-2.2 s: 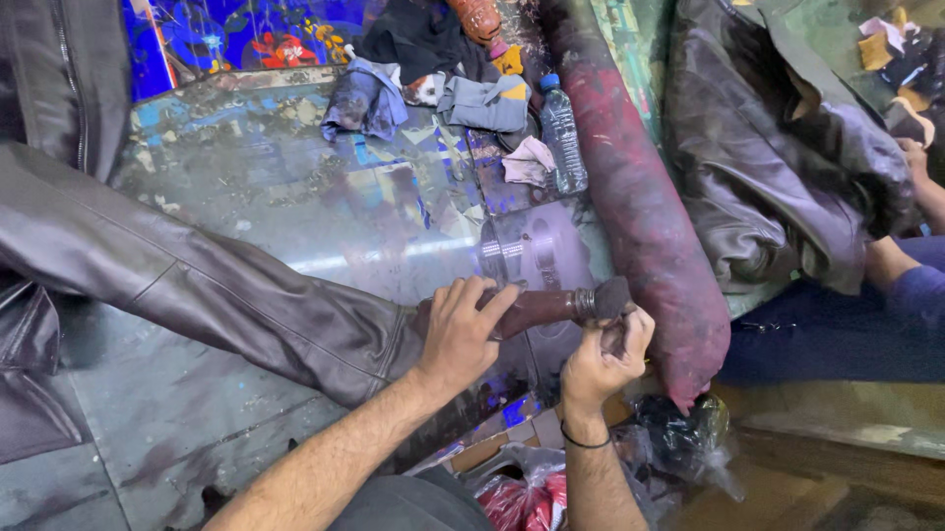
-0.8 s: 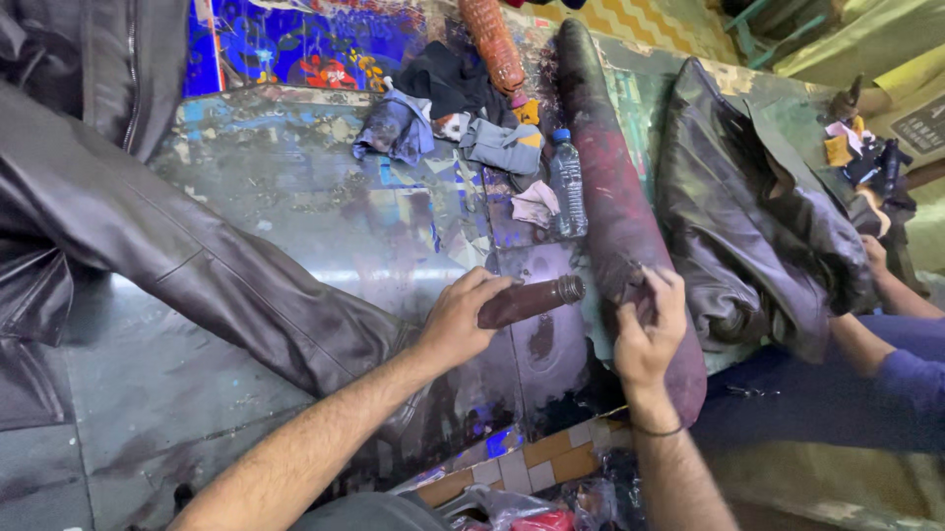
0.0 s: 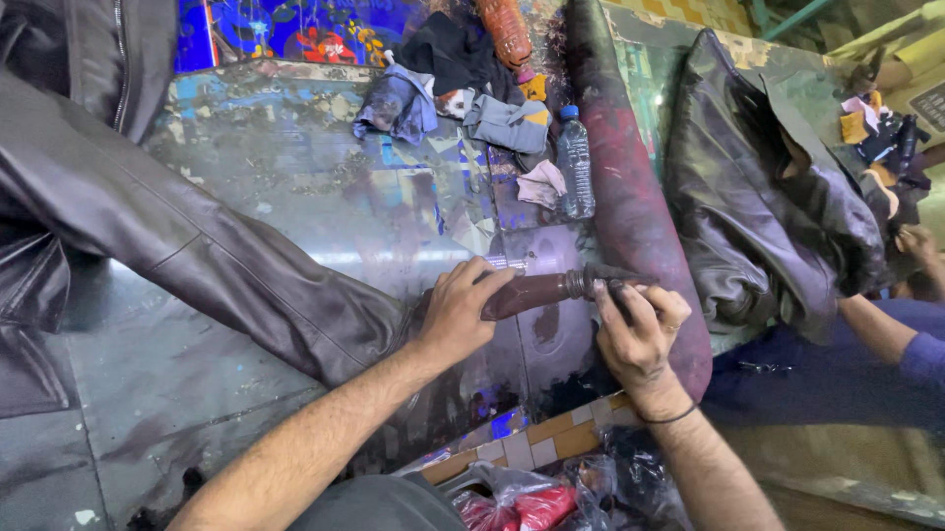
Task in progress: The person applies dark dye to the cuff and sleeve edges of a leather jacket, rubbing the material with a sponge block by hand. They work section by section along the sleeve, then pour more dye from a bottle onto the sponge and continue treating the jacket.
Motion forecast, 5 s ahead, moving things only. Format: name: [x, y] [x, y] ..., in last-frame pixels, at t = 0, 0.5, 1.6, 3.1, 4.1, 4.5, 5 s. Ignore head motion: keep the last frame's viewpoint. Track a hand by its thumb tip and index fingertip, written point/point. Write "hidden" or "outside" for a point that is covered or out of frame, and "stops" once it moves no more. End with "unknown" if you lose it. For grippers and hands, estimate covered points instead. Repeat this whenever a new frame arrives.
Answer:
bottle of dark dye: [512, 296] [519, 284] [479, 253] [512, 301] [406, 269] [415, 269] [425, 274]
dye-stained sponge block: [617, 283] [654, 250] [564, 231] [604, 300] [530, 140] [531, 153] [514, 150]
left hand: [489, 313]/[509, 274] [496, 302]/[517, 263] [476, 273]/[473, 231] [487, 317]/[511, 275] [422, 293]/[391, 245] [428, 294]/[404, 242] [436, 296]/[413, 247]
right hand: [613, 305]/[598, 287] [640, 269]/[631, 258] [559, 241]/[562, 222] [594, 313]/[617, 299] [526, 151]/[531, 125] [528, 172]/[546, 144] [514, 163]/[541, 142]

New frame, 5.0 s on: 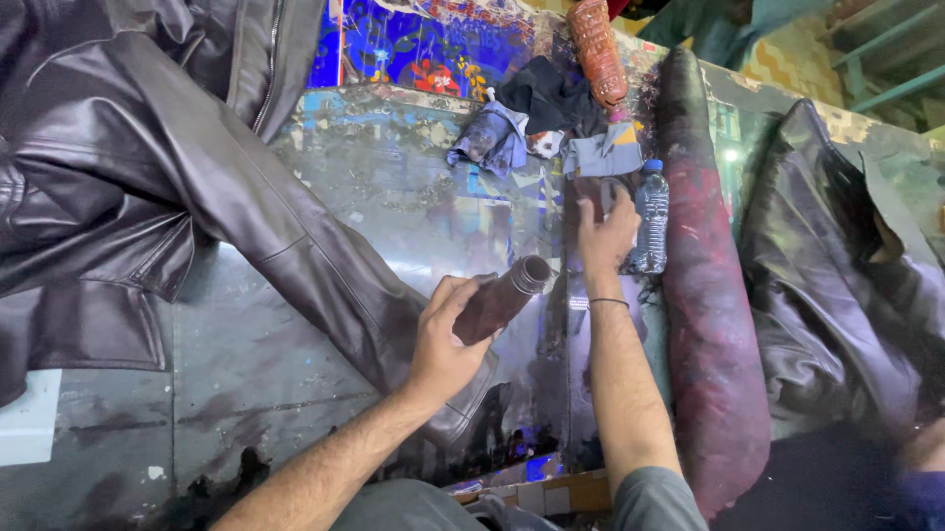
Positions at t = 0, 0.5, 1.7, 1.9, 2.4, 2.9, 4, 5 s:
bottle of dark dye: [495, 304] [502, 300] [436, 280] [435, 278] [528, 317] [547, 337] [523, 362] [535, 367]
red bottle cap: hidden hidden [470, 213] [470, 213] [635, 295] [622, 339] [608, 379] [610, 386]
left hand: [500, 327]/[489, 277] [505, 324]/[496, 276] [447, 304]/[424, 259] [451, 303]/[430, 255] [505, 334]/[520, 292] [513, 350]/[541, 313] [487, 369]/[527, 337] [494, 377]/[529, 340]
right hand: [586, 205]/[617, 190] [605, 267]/[630, 240] [490, 266]/[524, 234] [463, 221]/[480, 179] [644, 308]/[654, 290] [614, 361]/[659, 328] [603, 390]/[621, 377] [601, 393]/[647, 374]

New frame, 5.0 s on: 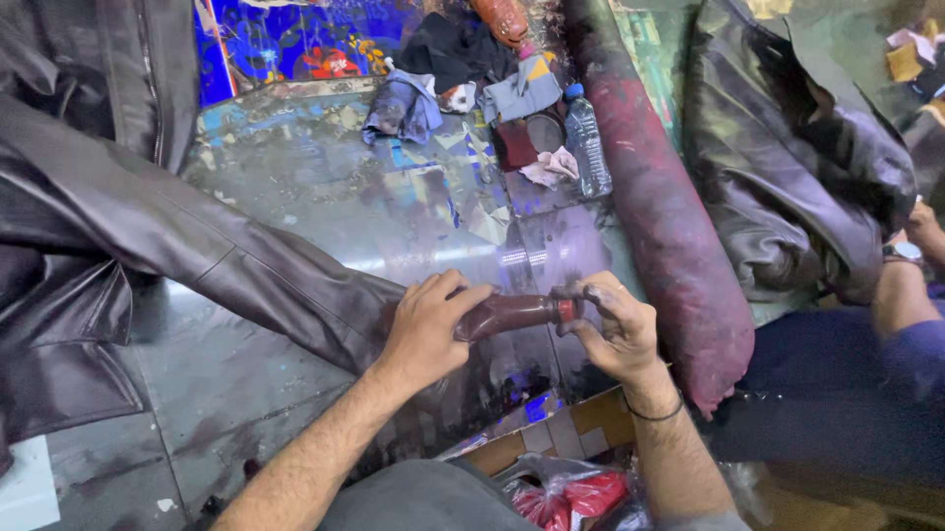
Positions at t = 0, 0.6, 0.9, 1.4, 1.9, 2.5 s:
bottle of dark dye: [499, 314] [482, 364] [489, 308] [510, 341] [509, 323] [481, 203]
red bottle cap: [565, 310] [580, 323] [578, 284] [586, 325] [589, 309] [491, 127]
left hand: [464, 334]/[486, 290] [482, 370]/[524, 335] [472, 327]/[496, 282] [490, 351]/[516, 313] [488, 347]/[518, 300] [490, 220]/[468, 176]
right hand: [565, 320]/[593, 287] [584, 326]/[618, 293] [581, 290]/[607, 239] [573, 306]/[570, 296] [593, 294]/[585, 268] [553, 180]/[569, 154]

